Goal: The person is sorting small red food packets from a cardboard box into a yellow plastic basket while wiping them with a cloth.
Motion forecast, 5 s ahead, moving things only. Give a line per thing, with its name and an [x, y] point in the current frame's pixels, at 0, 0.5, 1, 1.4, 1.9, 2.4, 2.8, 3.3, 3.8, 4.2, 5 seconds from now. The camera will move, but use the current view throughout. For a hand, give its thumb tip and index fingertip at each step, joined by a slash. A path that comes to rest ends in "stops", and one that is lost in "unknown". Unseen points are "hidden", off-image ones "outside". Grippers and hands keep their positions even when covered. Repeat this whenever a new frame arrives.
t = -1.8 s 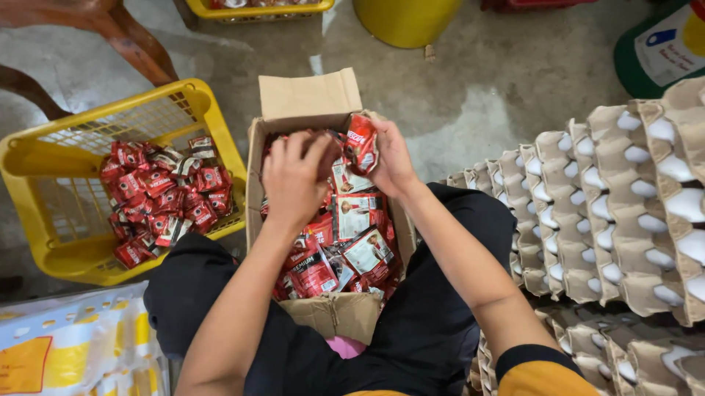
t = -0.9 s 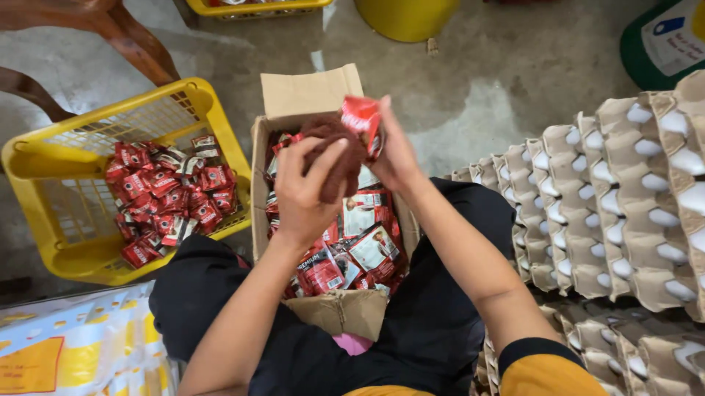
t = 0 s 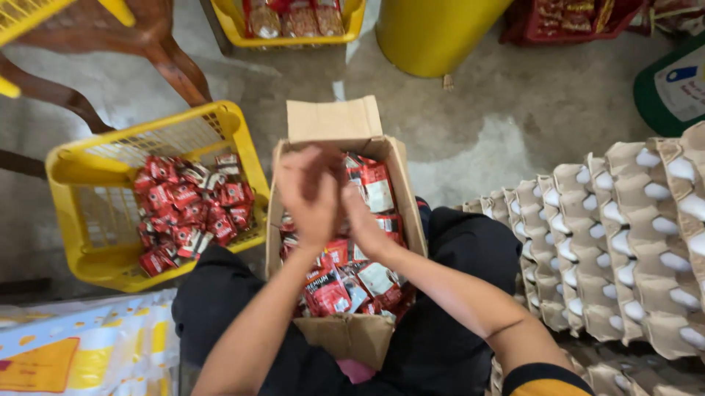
brown cloth: [323, 178] [354, 195] [368, 229] [362, 214] [339, 209] [375, 207] [340, 198] [337, 198] [339, 190] [368, 196] [373, 214]
red Nescafe packet: [387, 155] [401, 159] [401, 168] [386, 176] [361, 196] [381, 162] [357, 171] [349, 175] [354, 178] [380, 159] [363, 170]
left hand: [330, 175]/[319, 153] [353, 194]/[354, 172] [366, 228]/[375, 208] [360, 210]/[361, 191] [337, 197]/[342, 180] [373, 212]/[375, 193] [336, 179]/[333, 163] [339, 185]/[336, 172] [331, 176]/[326, 160] [369, 195]/[372, 176] [367, 210]/[364, 189]
right hand: [350, 190]/[336, 174] [391, 156]/[388, 148] [402, 153]/[396, 149] [383, 159]/[373, 162] [352, 192]/[351, 187] [382, 153]/[369, 148] [352, 178]/[337, 160] [354, 184]/[337, 170] [359, 187]/[339, 176] [411, 150]/[381, 136] [383, 168]/[360, 152]

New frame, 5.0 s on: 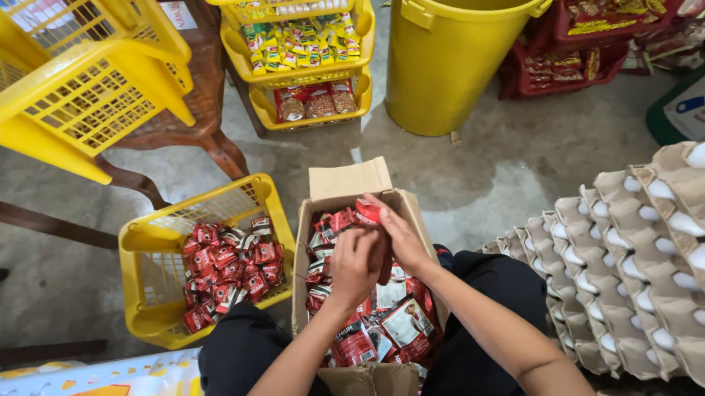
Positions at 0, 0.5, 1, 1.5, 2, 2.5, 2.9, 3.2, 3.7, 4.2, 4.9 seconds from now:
brown cloth: [379, 251] [374, 251] [345, 227] [366, 261] [367, 259] [372, 258] [373, 251] [395, 260] [370, 225] [376, 234] [376, 230]
red Nescafe packet: [368, 212] [371, 220] [392, 203] [385, 221] [385, 220] [394, 223] [384, 214] [395, 217] [394, 221] hidden hidden
left hand: [373, 248]/[368, 229] [367, 234]/[366, 223] [333, 209]/[331, 196] [367, 239]/[369, 221] [367, 243]/[367, 228] [376, 244]/[376, 229] [374, 235]/[371, 225] [388, 251]/[389, 236] [358, 229]/[359, 209] [369, 226]/[367, 212] [380, 247]/[382, 218]
right hand: [384, 208]/[364, 197] [376, 222]/[357, 219] [393, 203]/[391, 189] [393, 198]/[378, 209] [392, 195]/[377, 207] [395, 200]/[389, 210] [379, 219]/[375, 206] [401, 199]/[382, 194] [394, 196]/[377, 198] [377, 217]/[360, 216] [388, 209]/[375, 208]

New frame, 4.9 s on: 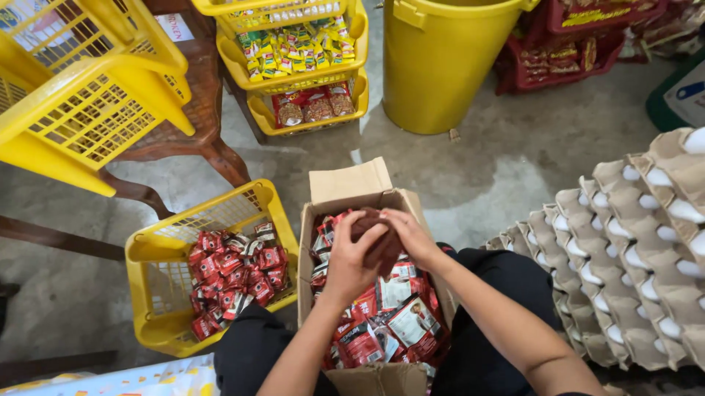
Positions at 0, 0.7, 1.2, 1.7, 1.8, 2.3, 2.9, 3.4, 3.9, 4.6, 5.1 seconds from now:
brown cloth: [377, 236] [371, 233] [365, 231] [382, 239] [381, 241] [381, 238] [361, 231] [361, 237] [345, 222] [377, 236] [397, 249]
red Nescafe packet: hidden [389, 227] [387, 232] [390, 214] [388, 215] [388, 207] [382, 212] [385, 207] [383, 209] [375, 210] [397, 210]
left hand: [381, 253]/[382, 225] [376, 241]/[376, 221] [364, 232]/[360, 209] [385, 250]/[384, 228] [387, 256]/[386, 230] [386, 248]/[384, 228] [364, 235]/[359, 212] [367, 243]/[364, 228] [355, 233]/[351, 215] [380, 247]/[380, 227] [399, 271]/[405, 255]
right hand: [389, 214]/[376, 214] [384, 218]/[370, 216] [390, 209]/[377, 215] [401, 197]/[381, 201] [400, 199]/[380, 203] [403, 194]/[383, 194] [400, 195]/[380, 193] [412, 193]/[394, 189] [408, 191]/[389, 189] [388, 205]/[371, 204] [415, 193]/[394, 192]

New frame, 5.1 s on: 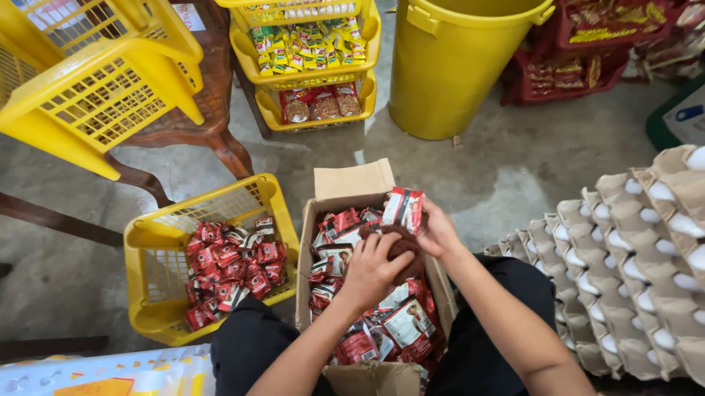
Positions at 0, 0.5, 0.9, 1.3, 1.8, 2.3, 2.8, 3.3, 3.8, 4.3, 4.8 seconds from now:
brown cloth: [402, 249] [374, 230] [386, 236] [371, 232] [362, 231] [359, 237] [356, 229] [353, 226] [355, 231] [357, 234] [361, 237]
red Nescafe packet: [402, 210] [386, 211] [376, 212] [381, 214] [391, 224] [390, 225] [391, 227] [381, 225] stops
left hand: [403, 271]/[410, 255] [381, 238]/[380, 222] [397, 248]/[395, 232] [376, 243]/[375, 222] [366, 237]/[362, 213] [361, 235]/[358, 214] [357, 230]/[354, 211] [359, 233]/[356, 213] [361, 234]/[359, 214] [367, 238]/[365, 219] [371, 243]/[368, 223]
right hand: [421, 194]/[399, 193] [382, 208]/[361, 210] [390, 206]/[375, 204] [387, 211]/[374, 206] [388, 208]/[375, 204] [382, 217]/[379, 216] [383, 219]/[382, 217] [377, 224]/[371, 211] [383, 215]/[363, 211] [380, 220]/[365, 215] [380, 220]/[364, 217]

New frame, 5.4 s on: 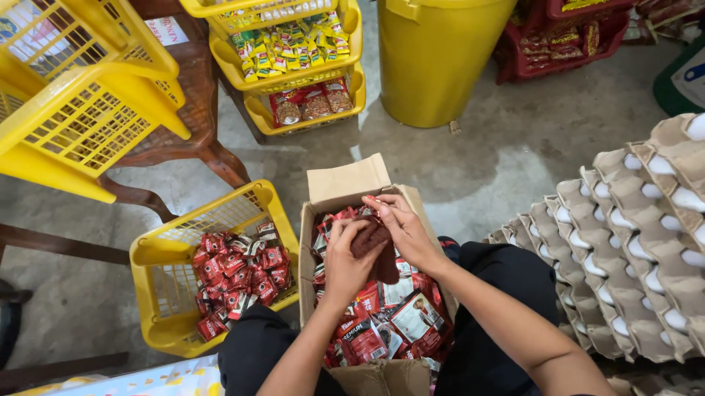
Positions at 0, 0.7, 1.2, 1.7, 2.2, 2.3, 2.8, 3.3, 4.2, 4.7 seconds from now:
brown cloth: [376, 246] [344, 236] [364, 240] [354, 237] [363, 259] [364, 261] [361, 259] [357, 247] [368, 231] [375, 236]
red Nescafe packet: [372, 213] [366, 220] [371, 211] [368, 219] [368, 216] [368, 216] [357, 216] [372, 219] [374, 214] [370, 212]
left hand: [379, 243]/[367, 223] [342, 226]/[336, 213] [385, 240]/[356, 221] [367, 239]/[354, 221] [376, 244]/[365, 232] [372, 240]/[365, 231] [366, 235]/[361, 228] [368, 236]/[360, 231] [389, 257]/[393, 242] [391, 247]/[387, 233]
right hand: [382, 210]/[365, 201] [362, 233]/[350, 215] [373, 219]/[359, 207] [372, 221]/[357, 210] [366, 228]/[354, 211] [364, 232]/[354, 212] [365, 225]/[352, 209] [380, 207]/[362, 209] [385, 203]/[362, 209] [385, 205]/[367, 204]

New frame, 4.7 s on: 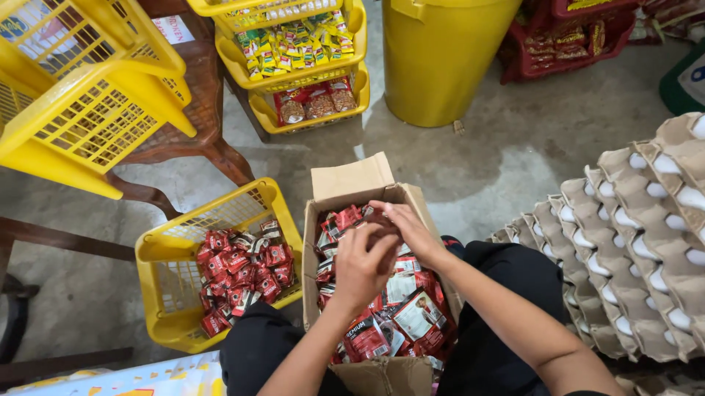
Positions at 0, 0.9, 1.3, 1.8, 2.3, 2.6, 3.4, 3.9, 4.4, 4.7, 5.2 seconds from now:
brown cloth: [380, 238] [373, 234] [360, 230] [374, 235] [362, 226] [378, 260] [379, 266] [379, 281] [381, 273] [383, 280] [363, 249]
red Nescafe packet: [374, 213] [382, 215] [385, 216] [394, 219] [397, 208] [393, 207] [387, 212] [389, 207] [384, 212] [388, 210] [376, 218]
left hand: [396, 248]/[392, 235] [388, 249]/[381, 234] [379, 238]/[369, 223] [393, 256]/[389, 241] [381, 250]/[388, 232] [385, 248]/[382, 230] [385, 252]/[380, 232] [385, 261]/[388, 244] [388, 258]/[382, 241] [392, 267]/[394, 246] [371, 243]/[367, 223]
right hand: [390, 207]/[371, 205] [380, 203]/[358, 212] [394, 199]/[364, 207] [391, 210]/[369, 218] [412, 190]/[378, 199] [395, 197]/[388, 189] [383, 217]/[391, 190] [388, 210]/[390, 190] [383, 215]/[387, 190] [385, 212]/[389, 188] [385, 209]/[370, 205]

